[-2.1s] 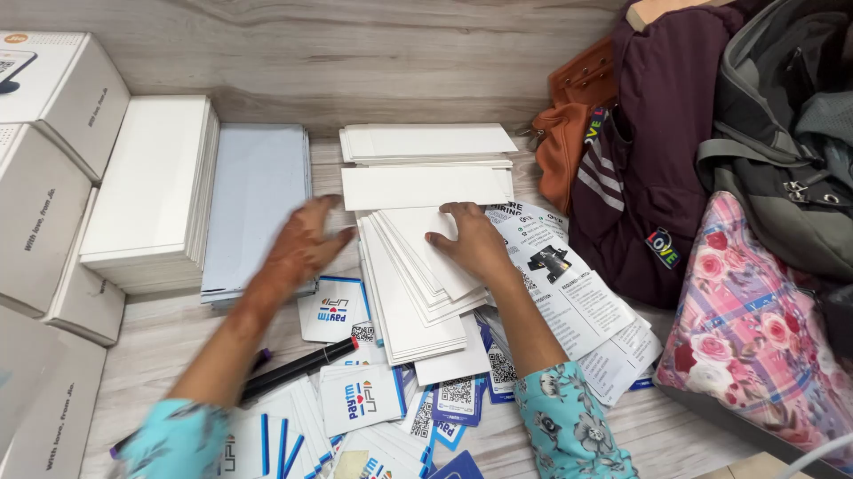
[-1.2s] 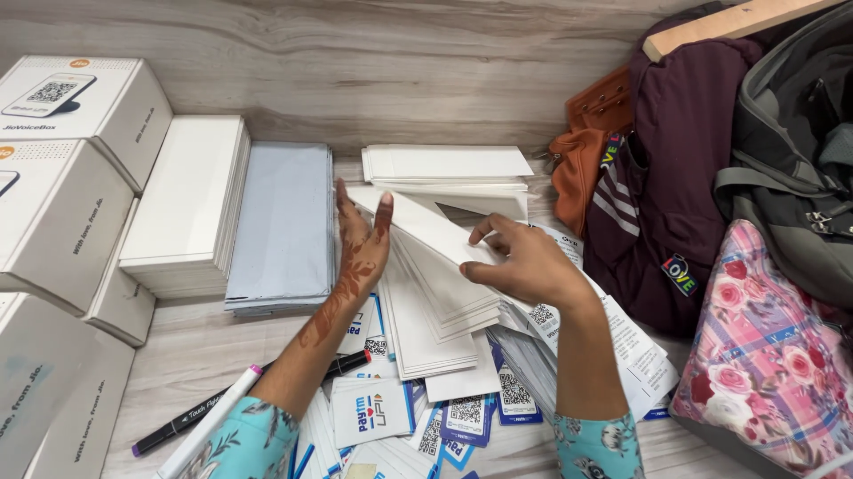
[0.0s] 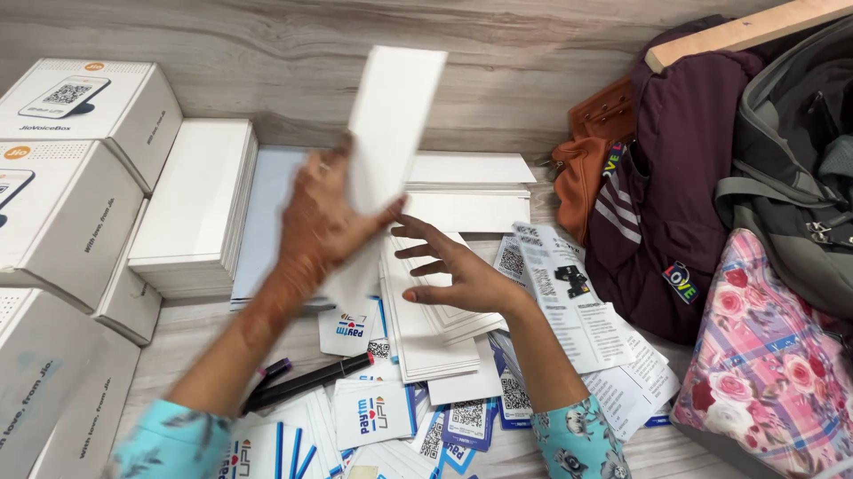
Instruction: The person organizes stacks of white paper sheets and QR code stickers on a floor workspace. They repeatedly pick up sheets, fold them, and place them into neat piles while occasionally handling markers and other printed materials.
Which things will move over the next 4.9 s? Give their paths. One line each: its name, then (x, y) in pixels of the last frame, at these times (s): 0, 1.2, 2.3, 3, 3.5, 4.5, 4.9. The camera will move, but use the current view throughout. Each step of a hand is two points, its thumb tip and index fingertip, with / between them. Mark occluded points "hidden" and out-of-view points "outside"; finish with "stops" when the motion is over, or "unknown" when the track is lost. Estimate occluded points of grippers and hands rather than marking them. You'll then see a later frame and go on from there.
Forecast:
bundle of white envelopes: (382, 160) (199, 188) (186, 183) stops
black marker with red ends: (313, 379) (313, 379) (313, 379) (313, 379) (305, 369) (343, 231) (308, 181)
black marker with purple ends: (264, 378) (264, 378) (264, 378) (264, 378) (279, 379) (310, 380) (333, 322)
left hand: (411, 210)/(351, 143) (199, 284)/(236, 218) (44, 339)/outside (326, 330)/(304, 278) (281, 400)/(274, 376) (319, 264)/(321, 248) (294, 232)/(295, 210)
right hand: (407, 300)/(402, 221) (400, 298)/(388, 251) (376, 317)/(361, 272) (383, 324)/(372, 278) (418, 331)/(408, 287) (353, 386)/(341, 364) (390, 323)/(380, 306)

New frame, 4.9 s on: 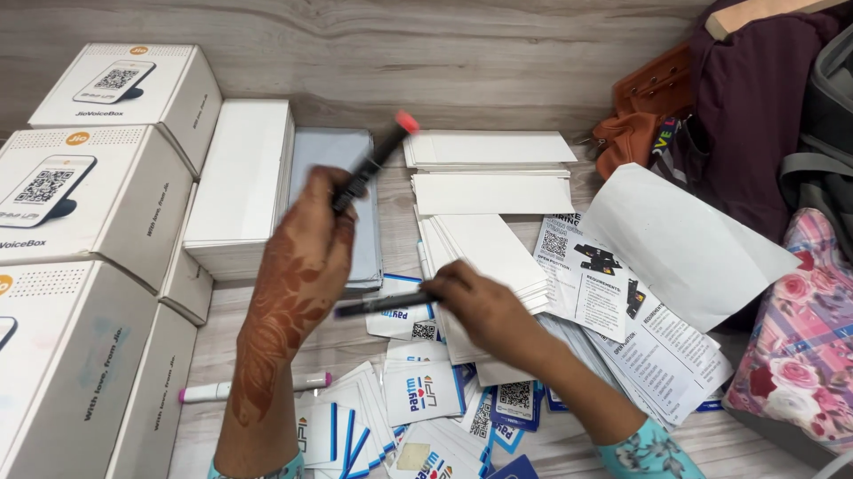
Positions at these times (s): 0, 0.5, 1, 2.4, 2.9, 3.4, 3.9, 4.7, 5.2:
black marker with red ends: (371, 165) (511, 220) (480, 240) (323, 169) (299, 158) stops
black marker with purple ends: (386, 303) (528, 232) (498, 246) (332, 161) (311, 154) (304, 156) stops
white marker with pink ends: (253, 387) (253, 387) (253, 387) (253, 387) (253, 387) (253, 387) (253, 387) (372, 262) (476, 205)
left hand: (350, 216)/(349, 195) (500, 257)/(494, 211) (495, 268)/(484, 255) (302, 197)/(285, 181) (304, 201)/(289, 185) (302, 202)/(292, 186) (301, 201)/(290, 183) (338, 237)/(314, 175) (496, 250)/(455, 186)
right hand: (438, 305)/(427, 288) (484, 282)/(478, 244) (479, 288)/(472, 274) (328, 176)/(326, 178) (301, 198)/(319, 160) (295, 215)/(308, 155) (312, 207)/(316, 169) (420, 284)/(412, 259) (485, 287)/(471, 218)

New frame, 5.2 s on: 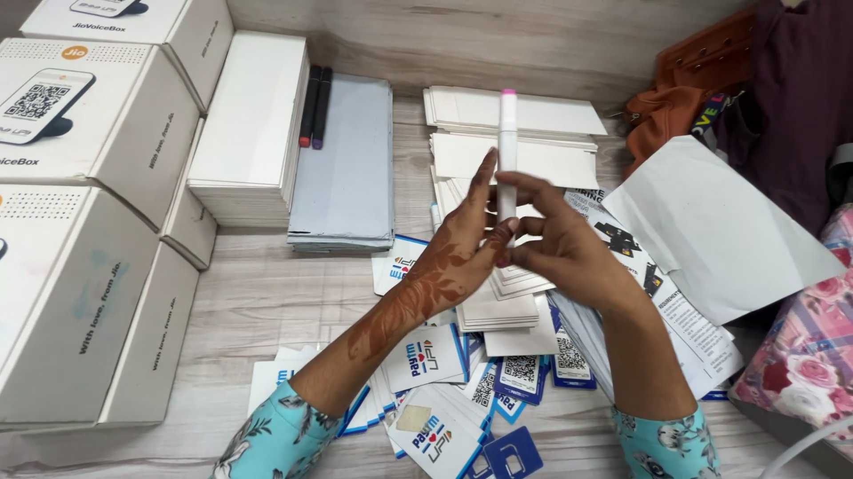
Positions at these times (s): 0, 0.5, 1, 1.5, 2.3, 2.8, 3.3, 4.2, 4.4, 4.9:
fanned pile of white envelopes: (496, 266) (496, 266) (496, 266) (496, 266) (507, 240) (515, 211) (525, 209) stops
white marker with pink ends: (508, 166) (421, 149) (337, 99) (337, 101) (337, 110) stops
black marker with green ends: hidden hidden hidden hidden (469, 296) (468, 273) (472, 276) (471, 273) (470, 279) (479, 276)
white marker with dark blue cap: hidden hidden hidden hidden hidden (520, 286) (512, 264) (513, 282) (510, 283) (504, 271)
left hand: (521, 219)/(482, 147) (437, 234)/(443, 224) (462, 259)/(456, 255) (458, 258)/(454, 253) (419, 244)/(446, 217) (445, 275)/(480, 270) (464, 272)/(485, 237) (444, 283)/(481, 269) (439, 288)/(474, 274) (459, 293)/(479, 262)
right hand: (504, 256)/(498, 182) (423, 212)/(419, 158) (328, 152)/(332, 117) (328, 141)/(334, 109) (490, 342)/(470, 274) (556, 298)/(553, 261) (524, 291)/(515, 256) (534, 286)/(530, 255) (524, 287)/(519, 253) (510, 286)/(502, 244)

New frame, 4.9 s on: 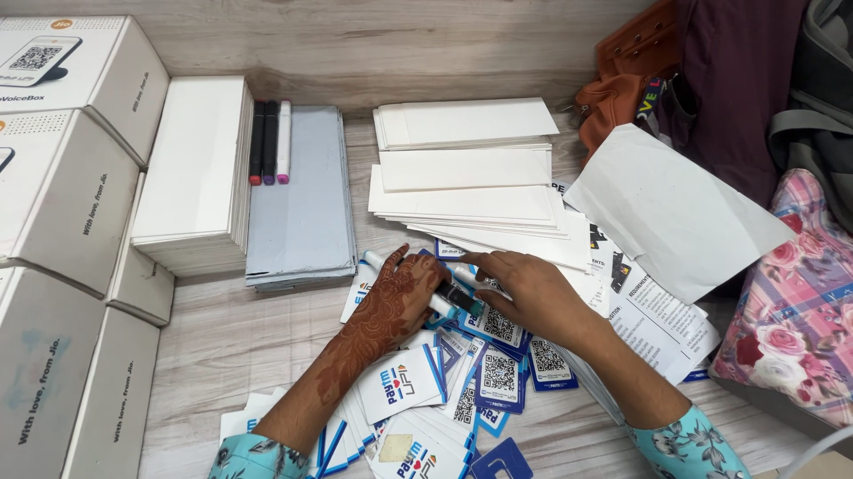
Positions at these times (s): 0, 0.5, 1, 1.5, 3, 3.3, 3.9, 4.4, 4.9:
white marker with light blue ends: (408, 283) (423, 287) (436, 281) (404, 256) (303, 157) (297, 155) (289, 141) stops
black marker with green ends: (446, 290) (439, 267) (453, 271) (418, 250) (313, 148) (307, 146) (302, 139) stops
white marker with dark blue cap: (473, 279) (492, 290) (512, 301) stops
left hand: (431, 309)/(446, 275) (451, 288)/(459, 270) (462, 292)/(472, 281) (428, 256)/(442, 263) (395, 252)/(395, 230) (396, 249)/(400, 228) (402, 253)/(402, 228) (400, 251)/(399, 231) (406, 270)/(413, 256)
right hand: (478, 296)/(464, 255) (451, 312)/(459, 231) (446, 317)/(446, 244) (437, 312)/(456, 234) (308, 150)/(323, 140) (292, 181)/(314, 122) (292, 196)/(302, 114) (376, 201)/(377, 158) (518, 281)/(513, 221)

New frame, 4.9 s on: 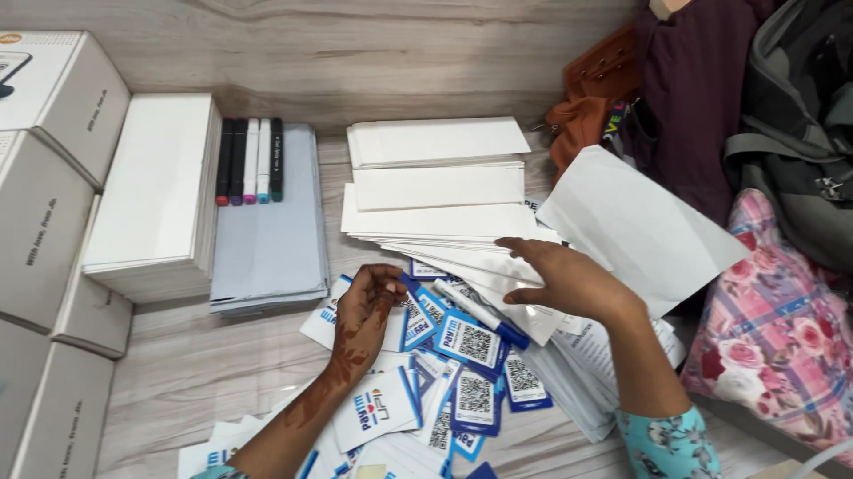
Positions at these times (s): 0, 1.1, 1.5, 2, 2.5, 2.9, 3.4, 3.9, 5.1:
bundle of white envelopes: (446, 222) (440, 242) (435, 245) (385, 261) (385, 265) (421, 259) (312, 124) (157, 178) (161, 180)
left hand: (392, 289)/(399, 274) (410, 299)/(420, 292) (410, 297)/(420, 291) (390, 287)/(392, 257) (449, 367)/(392, 241) (458, 361)/(409, 250) (332, 248)/(215, 143) (214, 190)/(160, 185) (417, 241)/(397, 204)
right hand: (505, 298)/(498, 238) (451, 289)/(472, 231) (465, 316)/(476, 245) (468, 337)/(447, 289) (440, 384)/(419, 254) (448, 370)/(425, 258) (409, 353)/(399, 273) (401, 359)/(387, 322) (464, 286)/(484, 235)

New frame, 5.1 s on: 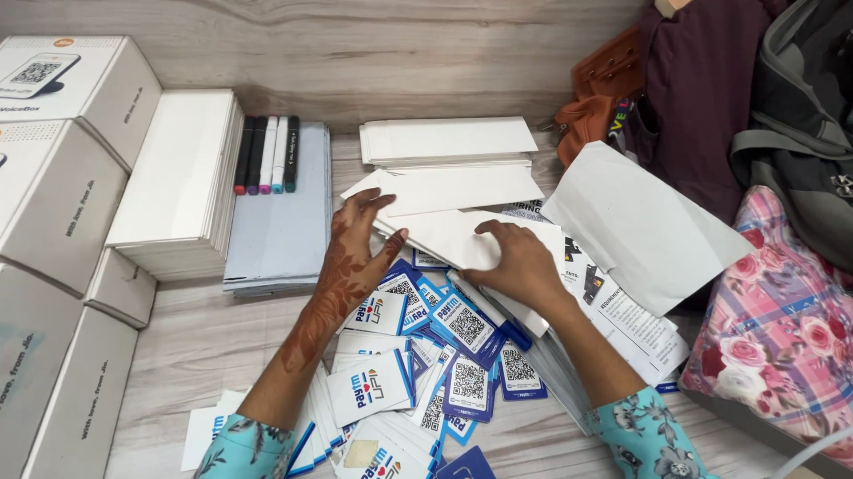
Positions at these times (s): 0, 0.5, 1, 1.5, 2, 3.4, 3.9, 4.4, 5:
bundle of white envelopes: (450, 239) (428, 238) (380, 212) (374, 198) (379, 195) (459, 209) (493, 174) (404, 167) (196, 170)
left hand: (411, 233)/(393, 197) (393, 231)/(385, 228) (408, 239)/(396, 214) (407, 235)/(386, 206) (413, 240)/(388, 200) (449, 332)/(424, 232) (472, 321)/(430, 219) (388, 278)/(328, 187) (242, 225)/(168, 204)
right hand: (458, 280)/(481, 232) (470, 252)/(480, 239) (444, 291)/(440, 251) (448, 291)/(439, 245) (449, 301)/(437, 234) (434, 344)/(426, 279) (452, 331)/(451, 256) (421, 321)/(410, 277) (410, 332)/(400, 293)

